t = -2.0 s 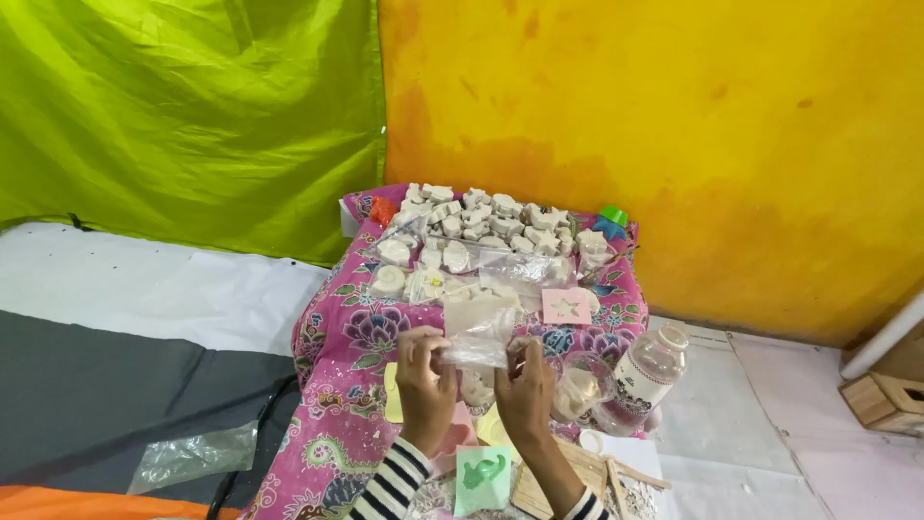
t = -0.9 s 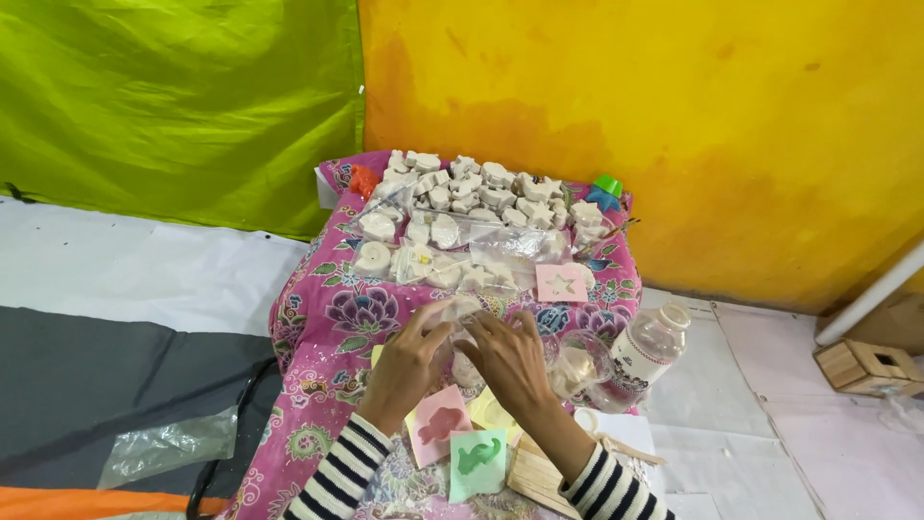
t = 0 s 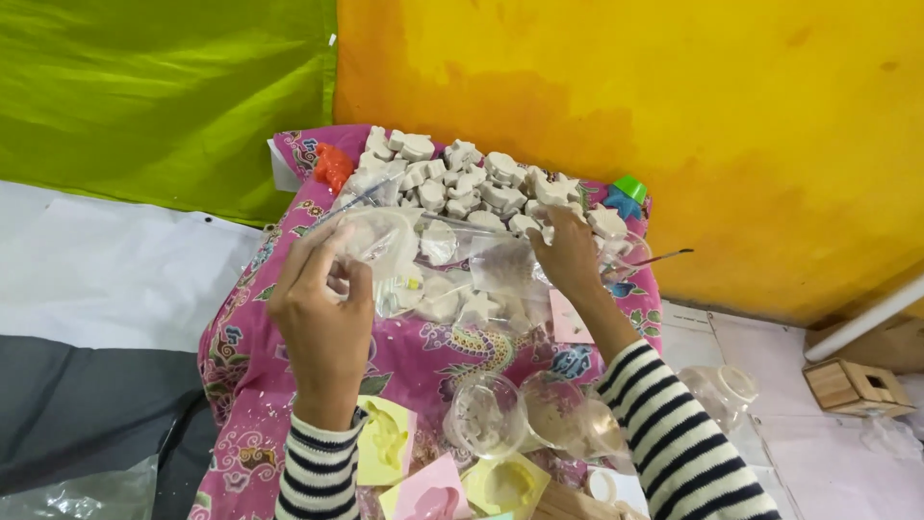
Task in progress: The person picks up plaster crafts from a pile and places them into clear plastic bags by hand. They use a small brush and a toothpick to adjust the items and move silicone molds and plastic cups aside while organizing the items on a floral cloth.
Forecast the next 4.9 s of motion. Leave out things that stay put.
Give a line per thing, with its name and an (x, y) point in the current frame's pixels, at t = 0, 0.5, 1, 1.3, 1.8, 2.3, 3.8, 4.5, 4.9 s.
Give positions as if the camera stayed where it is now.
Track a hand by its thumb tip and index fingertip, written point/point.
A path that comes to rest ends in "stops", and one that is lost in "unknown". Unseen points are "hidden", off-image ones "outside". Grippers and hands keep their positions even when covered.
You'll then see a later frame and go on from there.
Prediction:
clear plastic bag: (375, 248) (362, 234) (346, 239) (357, 250) (394, 270) (408, 261) (467, 287) (465, 301) (465, 311)
long plaster animal figure: hidden (463, 177) (437, 173) (443, 176) (456, 274) (468, 280) hidden (451, 293) (446, 309)
left hand: (348, 260)/(354, 224) (333, 258)/(334, 220) (325, 261)/(322, 221) (336, 271)/(333, 224) (383, 282)/(377, 239) (427, 300)/(432, 252) (454, 308)/(458, 266) (439, 285)/(452, 288) (464, 332)/(466, 288)
right hand: (531, 235)/(536, 215) (459, 186)/(464, 164) (432, 186)/(436, 167) (454, 191)/(461, 175) (478, 298)/(500, 277) (478, 306)/(499, 286) (466, 320)/(476, 298) (508, 324)/(516, 291) (481, 317)/(488, 287)

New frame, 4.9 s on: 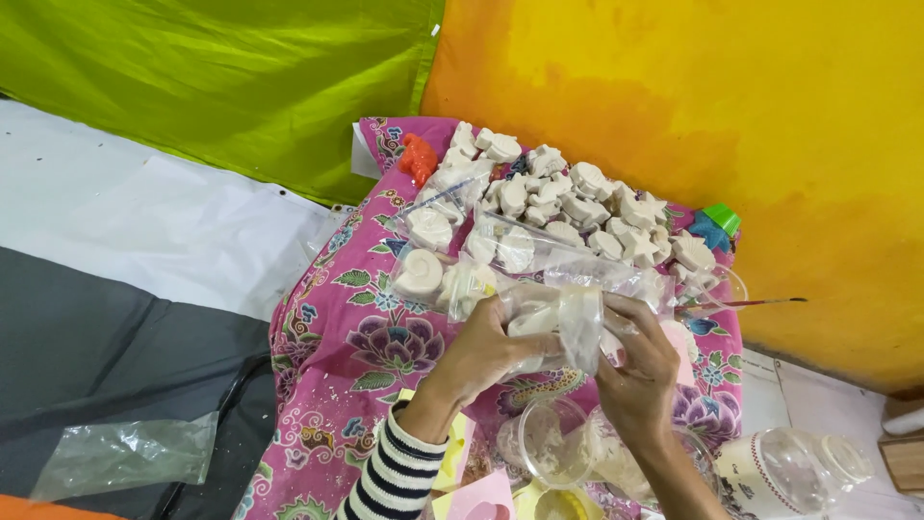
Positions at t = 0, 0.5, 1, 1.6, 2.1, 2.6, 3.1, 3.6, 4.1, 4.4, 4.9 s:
clear plastic bag: (560, 326) (566, 318) (573, 331) (565, 338) (549, 350) (551, 306) (480, 256) (464, 252) (449, 248) (434, 242) (411, 235)
long plaster animal figure: (540, 321) (552, 321) (563, 337) (557, 354) (540, 360) (539, 304) (466, 263) (451, 264) (439, 260) (424, 253) (401, 246)
ribbed plaster fish figure: hidden hidden hidden hidden hidden hidden hidden (553, 156) (553, 156) (553, 156) (530, 144)
left hand: (565, 351)/(564, 302) (577, 341)/(563, 292) (551, 300)/(546, 312) (560, 316)/(541, 287) (543, 314)/(542, 282) (553, 319)/(547, 292) (485, 254)/(474, 258) (462, 259)/(451, 239) (444, 250)/(435, 236) (431, 247)/(422, 232) (401, 241)/(413, 231)
right hand: (573, 334)/(587, 304) (589, 328)/(598, 325) (609, 312)/(617, 313) (584, 327)/(593, 325) (570, 329)/(564, 340) (594, 290)/(575, 287) (663, 226)/(667, 220) (626, 254)/(651, 240) (626, 243)/(645, 223) (581, 227)/(586, 214) (528, 168)/(537, 149)

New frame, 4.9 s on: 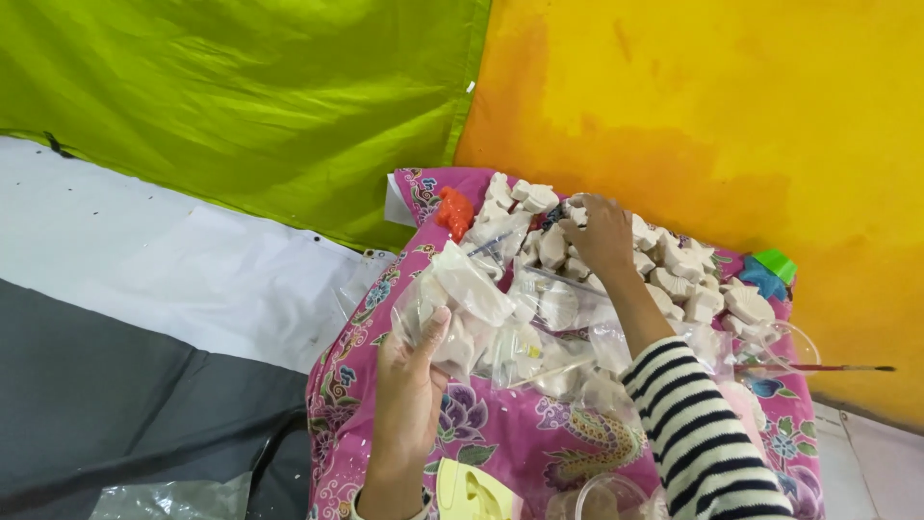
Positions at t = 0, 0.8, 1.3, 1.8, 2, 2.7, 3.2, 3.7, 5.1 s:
clear plastic bag: (450, 309) (449, 305) (469, 311) (510, 328) (514, 331) (544, 349) (549, 366) (548, 389) (540, 398)
long plaster animal figure: (440, 321) (439, 315) (457, 324) (493, 337) (496, 340) (523, 356) (524, 365) (525, 377) (532, 422)
ribbed plaster fish figure: (575, 211) (553, 200) (623, 224) (685, 355) (693, 365) (678, 361) (630, 386) (603, 395) (555, 432)
left hand: (441, 318)/(452, 303) (440, 315)/(450, 310) (461, 322)/(468, 306) (503, 341)/(501, 323) (506, 342)/(504, 320) (540, 358)/(539, 344) (560, 372)/(551, 353) (566, 392)/(537, 363) (529, 356)/(530, 352)
right hand: (565, 224)/(574, 205) (547, 217)/(563, 190) (598, 234)/(616, 212) (698, 295)/(645, 282) (678, 318)/(657, 290) (657, 325)/(665, 297) (611, 354)/(614, 326) (604, 365)/(607, 336) (586, 408)/(591, 352)

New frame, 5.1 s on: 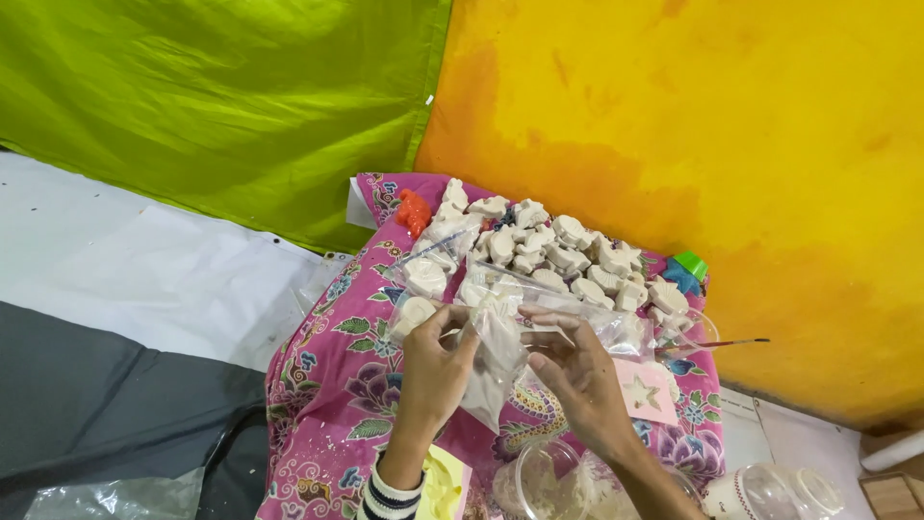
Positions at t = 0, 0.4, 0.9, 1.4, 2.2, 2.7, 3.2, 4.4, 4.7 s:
clear plastic bag: (492, 361) (491, 363) (494, 365) (504, 368) (501, 354) (506, 351) (493, 375) (517, 359) (536, 355)
long plaster animal figure: (485, 381) (483, 384) (485, 388) (494, 395) (494, 377) (496, 367) (483, 383) (500, 359) (511, 342)
ribbed plaster fish figure: (498, 326) (495, 331) (498, 338) (508, 352) (506, 348) (511, 342) (502, 367) (527, 363) (549, 368)
left hand: (483, 324)/(484, 323) (485, 318)/(482, 320) (480, 315)/(479, 320) (492, 322)/(484, 330) (493, 324)/(478, 322) (487, 318)/(484, 305) (492, 324)/(488, 333) (499, 325)/(476, 296) (536, 375)/(503, 367)
right hand: (531, 367)/(534, 321) (529, 360)/(527, 351) (533, 363)/(548, 339) (544, 347)/(555, 340) (527, 341)/(523, 295) (526, 314)/(512, 308) (524, 335)/(513, 341) (565, 334)/(555, 339) (603, 324)/(592, 348)

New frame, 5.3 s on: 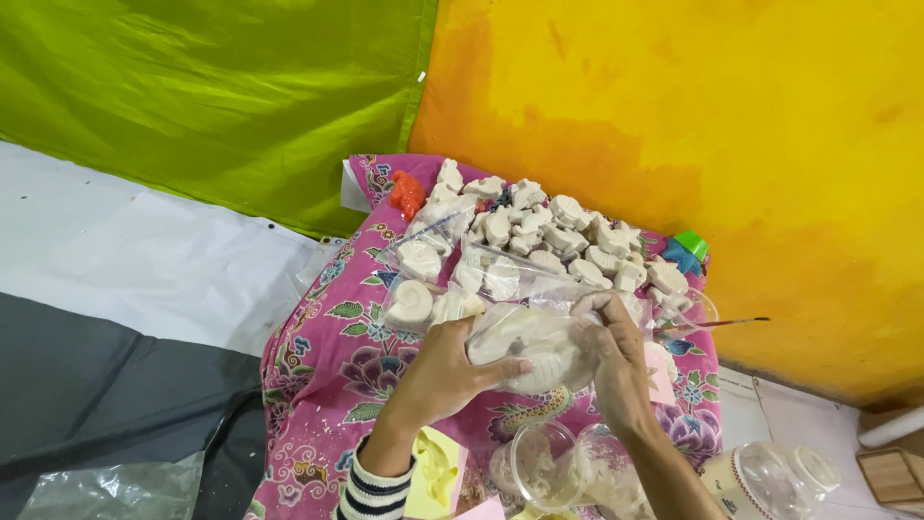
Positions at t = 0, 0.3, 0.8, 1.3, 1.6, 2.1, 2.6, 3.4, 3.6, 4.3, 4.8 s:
clear plastic bag: (531, 347) (525, 354) (529, 346) (529, 325) (535, 329) (548, 333) (547, 324) (525, 308) (529, 308) (530, 307) (564, 344)
long plaster animal figure: (502, 334) (490, 335) (479, 329) (469, 316) (473, 320) (486, 321) (480, 316) (455, 299) (459, 300) (462, 299) (496, 323)
ribbed plaster fish figure: (540, 367) (528, 375) (517, 368) (513, 340) (516, 345) (530, 350) (525, 342) (502, 329) (506, 331) (508, 330) (542, 360)
red paintbrush: (712, 324) (712, 324) (712, 324) (712, 324) (712, 324) (712, 324) (712, 324) (712, 324) (712, 324) (767, 320) (719, 358)
left hand: (529, 372)/(507, 348) (509, 360)/(499, 343) (501, 361)/(477, 353) (496, 339)/(472, 324) (501, 344)/(476, 332) (515, 347)/(490, 329) (507, 343)/(489, 327) (485, 323)/(464, 296) (492, 321)/(470, 303) (490, 323)/(476, 306) (523, 356)/(506, 326)
right hand: (581, 325)/(572, 318) (587, 331)/(588, 323) (596, 356)/(607, 344) (604, 348)/(594, 336) (573, 362)/(571, 354) (621, 362)/(623, 353) (603, 367)/(598, 361) (707, 350)/(718, 342) (730, 331)/(750, 340) (795, 326)/(810, 331) (760, 380)/(756, 371)

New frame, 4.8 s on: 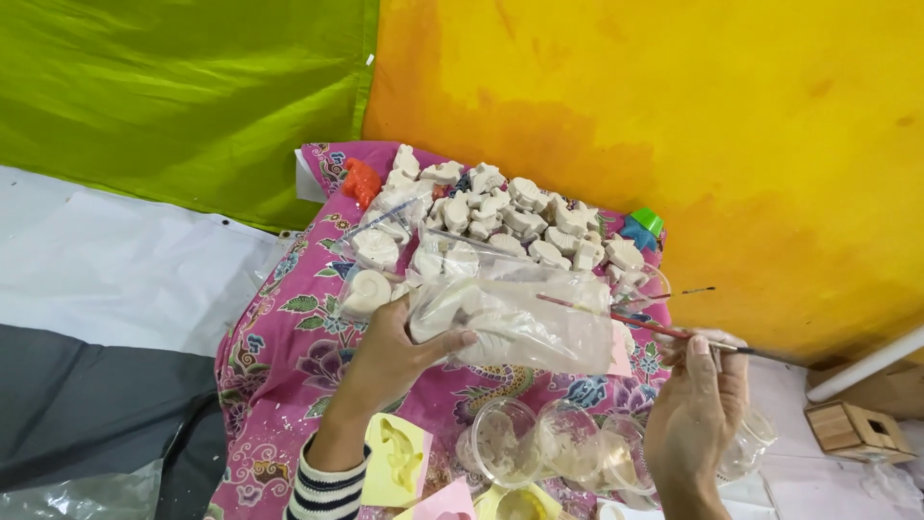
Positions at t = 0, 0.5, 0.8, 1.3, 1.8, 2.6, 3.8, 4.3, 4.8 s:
clear plastic bag: (513, 325) (530, 339) (528, 336) (526, 334) (524, 335) (518, 341) (516, 342) (494, 312) (486, 299)
long plaster animal figure: (443, 309) (460, 319) (458, 317) (455, 316) (455, 319) (453, 324) (460, 331) (433, 316) (424, 309)
ribbed plaster fish figure: (491, 342) (504, 358) (504, 356) (501, 352) (501, 354) (498, 359) (500, 364) (474, 338) (468, 329)
red paintbrush: (657, 328) (602, 320) (588, 317) (576, 312) (560, 310) (538, 305) (527, 308) (485, 274) (467, 265)
left hand: (471, 340)/(456, 311) (487, 356)/(476, 317) (486, 355)/(474, 318) (485, 352)/(473, 313) (481, 353)/(467, 318) (465, 353)/(462, 318) (474, 364)/(472, 336) (454, 337)/(444, 328) (457, 327)/(439, 333)
right hand: (699, 346)/(695, 338) (653, 347)/(655, 330) (638, 343)/(638, 328) (631, 335)/(631, 325) (613, 335)/(616, 321) (596, 321)/(599, 313) (595, 321)/(606, 306) (692, 287)/(691, 275) (658, 265)/(664, 270)

